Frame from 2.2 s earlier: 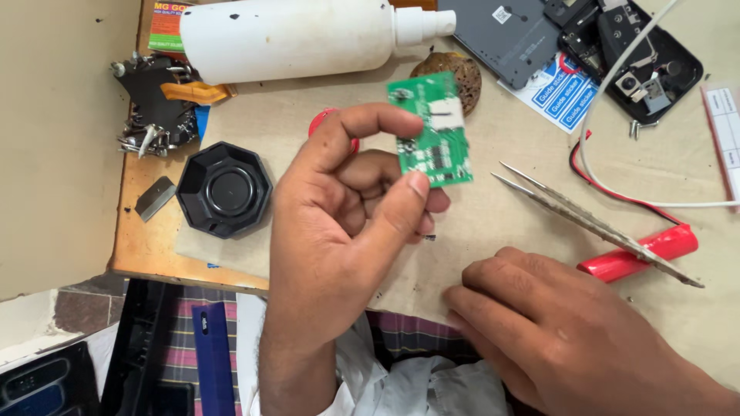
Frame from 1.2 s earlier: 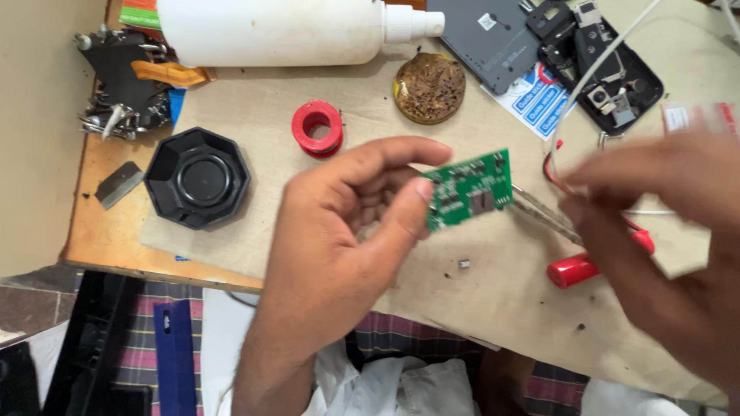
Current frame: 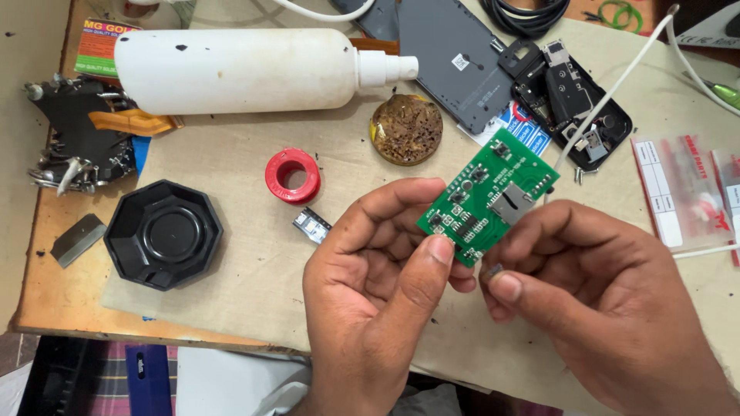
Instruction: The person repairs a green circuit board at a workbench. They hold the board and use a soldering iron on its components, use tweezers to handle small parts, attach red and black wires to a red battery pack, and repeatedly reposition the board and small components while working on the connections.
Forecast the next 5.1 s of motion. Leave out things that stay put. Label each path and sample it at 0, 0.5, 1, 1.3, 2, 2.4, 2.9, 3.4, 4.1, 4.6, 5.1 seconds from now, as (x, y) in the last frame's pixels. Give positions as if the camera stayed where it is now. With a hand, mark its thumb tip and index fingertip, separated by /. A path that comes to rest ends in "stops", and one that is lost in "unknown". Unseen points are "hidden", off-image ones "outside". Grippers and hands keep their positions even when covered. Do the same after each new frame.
green circuit board: (488, 196) (423, 160) (373, 157) (393, 160) (421, 165) (444, 166) (447, 167) (451, 164) (447, 169) (455, 176) (470, 171)
small silver USB connector: (493, 273) (448, 256) (406, 239) (415, 234) (442, 220) hidden hidden hidden hidden hidden hidden
left hand: (445, 246)/(439, 189) (383, 215)/(370, 158) (336, 219)/(320, 155) (357, 222)/(345, 162) (386, 231)/(373, 185) (407, 221)/(397, 183) (407, 221)/(393, 181) (411, 221)/(395, 182) (407, 225)/(392, 195) (424, 217)/(414, 186) (442, 215)/(428, 168)
right hand: (505, 288)/(506, 265) (507, 269)/(506, 240) (413, 257)/(411, 234) (413, 251)/(415, 238) (473, 228)/(466, 202) (478, 222)/(500, 191) (474, 223)/(499, 192) (477, 219)/(501, 193) (481, 225)/(505, 195) (488, 199)/(478, 145) (497, 195)/(489, 149)

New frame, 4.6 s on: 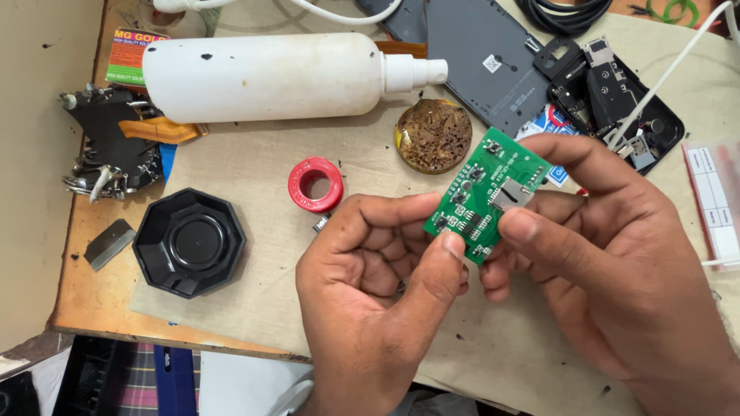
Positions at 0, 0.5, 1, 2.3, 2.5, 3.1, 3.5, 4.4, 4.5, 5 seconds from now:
green circuit board: (487, 195) (504, 190) (536, 194) (466, 304) (480, 300) (455, 280) (476, 278) (501, 273) (497, 270) (504, 278)
metal tweezers: hidden hidden hidden (676, 347) outside outside outside outside outside (594, 413)
red battery pack with wires: (669, 336) (669, 336) (669, 336) (669, 336) (673, 414) (570, 326) stops
left hand: (454, 244)/(441, 206) (474, 240)/(457, 187) (502, 253)/(489, 174) (434, 368)/(410, 291) (453, 379)/(419, 294) (434, 362)/(407, 282) (460, 355)/(418, 282) (477, 348)/(438, 276) (476, 349)/(437, 277) (480, 358)/(442, 279)
right hand: (525, 222)/(511, 158) (534, 216)/(524, 163) (557, 227)/(540, 180) (603, 317)/(604, 282) (659, 307)/(674, 267) outside (604, 413)/(584, 345) (568, 400)/(543, 355) (562, 394)/(538, 350) (546, 381)/(531, 347)

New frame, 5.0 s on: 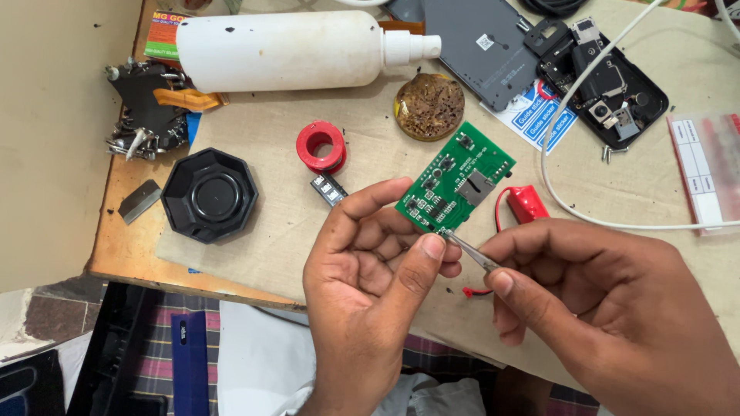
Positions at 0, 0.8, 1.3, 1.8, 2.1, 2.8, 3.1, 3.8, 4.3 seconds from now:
green circuit board: (456, 180) (537, 246) (451, 252) (430, 260) (424, 264) (412, 263) (395, 273) (400, 276) (406, 274)
metal tweezers: (526, 291) (604, 395) outside outside outside (392, 402) (369, 401) (361, 396) (384, 394)
left hand: (432, 243)/(408, 187) (531, 318)/(513, 245) (437, 351)/(407, 248) outside outside outside outside outside outside
right hand: (499, 286)/(490, 262) (570, 353)/(560, 329) (489, 371)/(490, 335) (425, 372)/(443, 360) (414, 381)/(426, 374) (414, 368)/(408, 333) (387, 414)/outside (394, 377)/(396, 367) (389, 386)/(400, 392)

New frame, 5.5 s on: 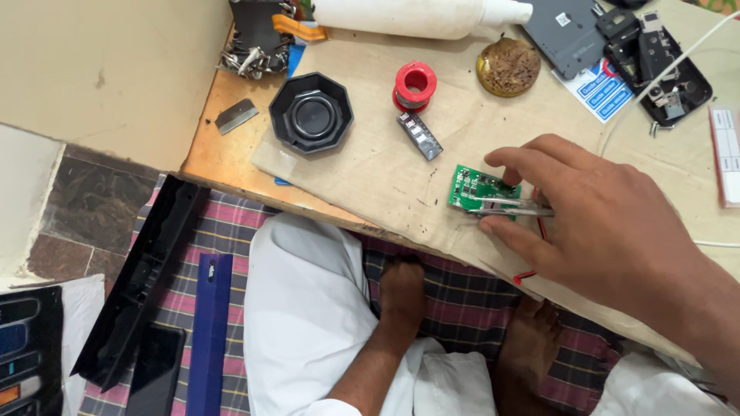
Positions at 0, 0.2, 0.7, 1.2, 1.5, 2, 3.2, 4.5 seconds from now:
green circuit board: (484, 193) (492, 194) (543, 149) (563, 129) (563, 133) (567, 139) (566, 147) (561, 143)
metal tweezers: (538, 209) (541, 201) (624, 163) (644, 135) (640, 144) (640, 157) (641, 165) (631, 150)
small silver USB connector: hidden hidden (517, 146) (526, 118) (524, 120) (526, 106) hidden hidden
left hand: (421, 273)/(424, 265) (425, 278)/(435, 271) (520, 161)/(506, 136) (528, 134)/(517, 105) (533, 129)/(521, 116) (521, 111)/(518, 107) (533, 122)/(515, 91) (534, 130)/(514, 93)
right hand: (490, 227)/(495, 173) (506, 225)/(509, 180) (555, 177)/(570, 131) (567, 151)/(587, 100) (565, 153)/(590, 100) (565, 156)/(600, 101) (567, 164)/(589, 109) (565, 153)/(586, 98)

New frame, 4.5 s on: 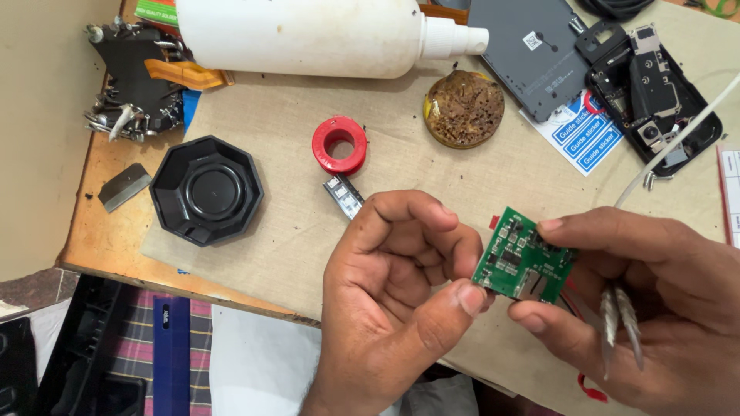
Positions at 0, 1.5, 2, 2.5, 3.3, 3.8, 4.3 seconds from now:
green circuit board: (524, 258) (522, 268) (529, 255) (534, 259) (535, 257) (535, 260) (537, 274)
metal tweezers: (619, 318) (618, 332) (633, 321) (649, 325) (649, 315) (648, 316) (653, 326)
small silver USB connector: hidden hidden hidden (487, 274) (481, 271) (481, 274) (482, 289)
left hand: (473, 292)/(446, 221) (462, 296)/(421, 220) (466, 281)/(428, 214) (469, 270)/(445, 221) (474, 289)/(465, 224) (472, 287)/(462, 230) (474, 303)/(450, 236)
right hand: (525, 297)/(553, 217) (509, 314)/(549, 237) (521, 303)/(561, 217) (522, 308)/(554, 222) (529, 304)/(563, 218) (526, 302)/(563, 215) (529, 321)/(559, 232)

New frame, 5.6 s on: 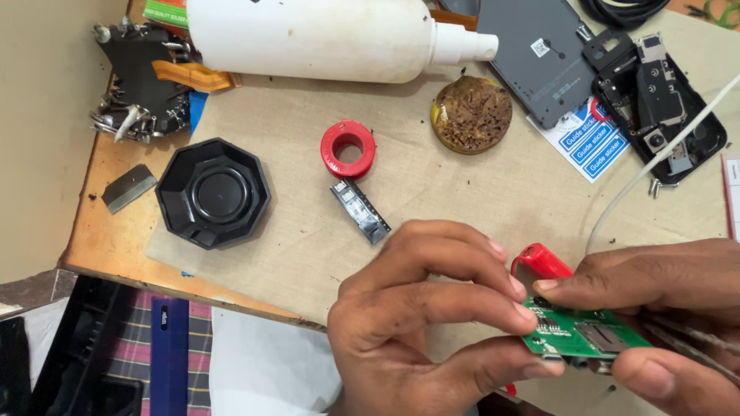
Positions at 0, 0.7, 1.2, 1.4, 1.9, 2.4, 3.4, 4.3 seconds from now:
green circuit board: (584, 329) (597, 365) (609, 385) (599, 349) (587, 312) (592, 274) (564, 211) (564, 211)
metal tweezers: (688, 340) (719, 374) (708, 384) (711, 361) (707, 365) (706, 343) (635, 318) (622, 311)
small silver USB connector: (552, 355) hidden hidden hidden hidden (520, 329) (533, 336) (534, 351)
left hand: (551, 367)/(518, 325) (540, 411)/(541, 398) (561, 399)/(544, 397) (567, 369)/(530, 362) (549, 346)/(530, 323) (522, 338)/(509, 320) (520, 345)/(509, 347) (518, 354)/(504, 351)
right hand: (618, 355)/(559, 285) (594, 404)/(561, 318) (608, 376)/(559, 352) (593, 346)/(574, 281) (569, 337)/(584, 262) (573, 310)/(611, 219) (562, 360)/(566, 308) (567, 327)/(559, 299)

